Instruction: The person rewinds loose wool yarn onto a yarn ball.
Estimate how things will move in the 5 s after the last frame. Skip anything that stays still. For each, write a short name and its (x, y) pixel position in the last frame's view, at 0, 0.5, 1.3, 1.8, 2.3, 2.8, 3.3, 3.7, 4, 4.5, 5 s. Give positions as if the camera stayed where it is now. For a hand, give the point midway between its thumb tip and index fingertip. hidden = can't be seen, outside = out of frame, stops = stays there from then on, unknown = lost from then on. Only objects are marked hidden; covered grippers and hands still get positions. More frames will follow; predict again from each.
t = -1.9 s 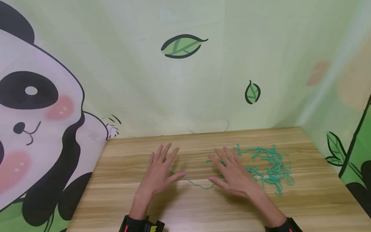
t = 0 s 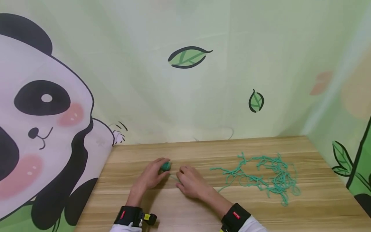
small teal yarn ball: (166, 166) (166, 168) (175, 159) (191, 152) (201, 153) (201, 155) (198, 155) (198, 154) (198, 153) (200, 158) (207, 162)
left hand: (170, 162) (169, 163) (178, 156) (192, 148) (201, 150) (200, 152) (198, 152) (197, 150) (196, 150) (199, 156) (203, 160)
right hand: (176, 175) (178, 176) (188, 167) (208, 156) (226, 160) (217, 162) (199, 158) (200, 158) (203, 156) (208, 150) (209, 149)

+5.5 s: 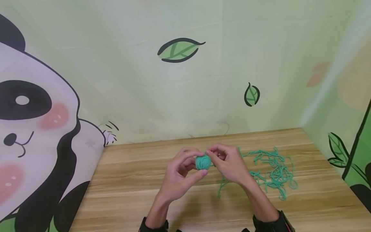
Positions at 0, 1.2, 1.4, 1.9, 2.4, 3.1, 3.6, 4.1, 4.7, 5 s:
small teal yarn ball: (203, 162) (197, 155) (196, 154) (195, 152) (202, 157) (211, 170) (209, 166) (205, 162) (199, 156) (197, 154)
left hand: (201, 160) (193, 153) (192, 152) (192, 150) (199, 156) (205, 167) (202, 165) (200, 160) (194, 155) (193, 153)
right hand: (202, 151) (199, 159) (197, 161) (197, 165) (204, 161) (208, 154) (206, 154) (202, 156) (200, 164) (198, 165)

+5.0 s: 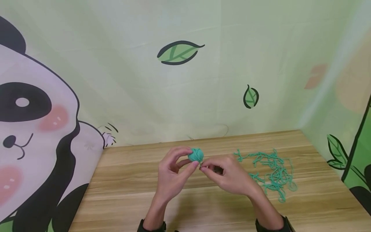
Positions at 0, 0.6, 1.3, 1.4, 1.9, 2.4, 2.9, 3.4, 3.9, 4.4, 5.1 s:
small teal yarn ball: (197, 156) (200, 158) (209, 169) (209, 170) (208, 169) (203, 162) (197, 156) (198, 155) (204, 163) (208, 169) (206, 166)
left hand: (192, 155) (196, 158) (203, 167) (204, 168) (202, 167) (197, 161) (193, 155) (194, 155) (200, 162) (203, 167) (200, 166)
right hand: (198, 167) (201, 167) (207, 158) (207, 157) (206, 156) (201, 161) (198, 169) (200, 168) (205, 162) (207, 159) (202, 157)

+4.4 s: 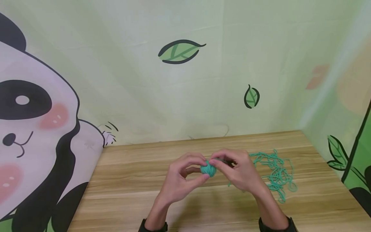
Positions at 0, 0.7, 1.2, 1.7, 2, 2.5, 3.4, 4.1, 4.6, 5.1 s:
small teal yarn ball: (209, 169) (207, 166) (199, 158) (199, 157) (200, 158) (205, 162) (209, 169) (201, 161) (199, 157) (201, 159)
loose tangled teal yarn: (277, 174) (276, 174) (276, 173) (276, 174) (273, 174) (270, 173) (267, 175) (267, 175) (264, 176) (254, 182)
left hand: (203, 167) (200, 165) (193, 157) (194, 156) (196, 157) (201, 162) (202, 167) (195, 160) (195, 157) (197, 159)
right hand: (207, 159) (202, 157) (200, 167) (201, 169) (202, 166) (208, 162) (205, 155) (201, 164) (200, 170) (205, 168)

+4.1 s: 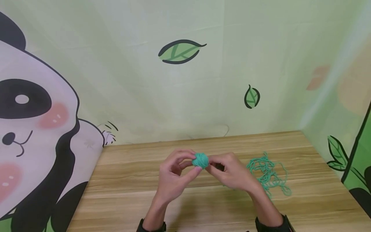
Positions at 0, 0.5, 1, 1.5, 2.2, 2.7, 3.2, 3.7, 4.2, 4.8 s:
small teal yarn ball: (201, 161) (198, 157) (201, 159) (205, 165) (207, 170) (206, 170) (201, 161) (199, 159) (199, 161) (206, 169)
loose tangled teal yarn: (267, 175) (263, 176) (254, 183) (254, 183) (253, 183) (254, 182) (253, 183) (250, 187) (241, 195) (240, 193)
left hand: (195, 160) (194, 157) (197, 159) (200, 165) (200, 169) (199, 169) (195, 161) (194, 157) (195, 160) (199, 167)
right hand: (201, 164) (200, 170) (205, 168) (207, 158) (204, 158) (202, 158) (203, 168) (201, 169) (206, 167) (208, 160)

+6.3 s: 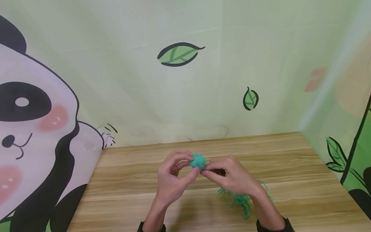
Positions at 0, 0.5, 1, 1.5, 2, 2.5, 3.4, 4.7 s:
small teal yarn ball: (198, 162) (199, 162) (204, 169) (207, 175) (207, 174) (203, 169) (198, 160) (207, 175)
loose tangled teal yarn: (241, 198) (239, 200) (228, 198) (229, 197) (229, 196) (232, 196) (232, 198) (228, 195)
left hand: (193, 160) (194, 160) (199, 168) (200, 173) (199, 173) (196, 168) (194, 159) (199, 174)
right hand: (200, 172) (202, 174) (207, 165) (206, 162) (203, 162) (200, 162) (200, 172) (204, 160)

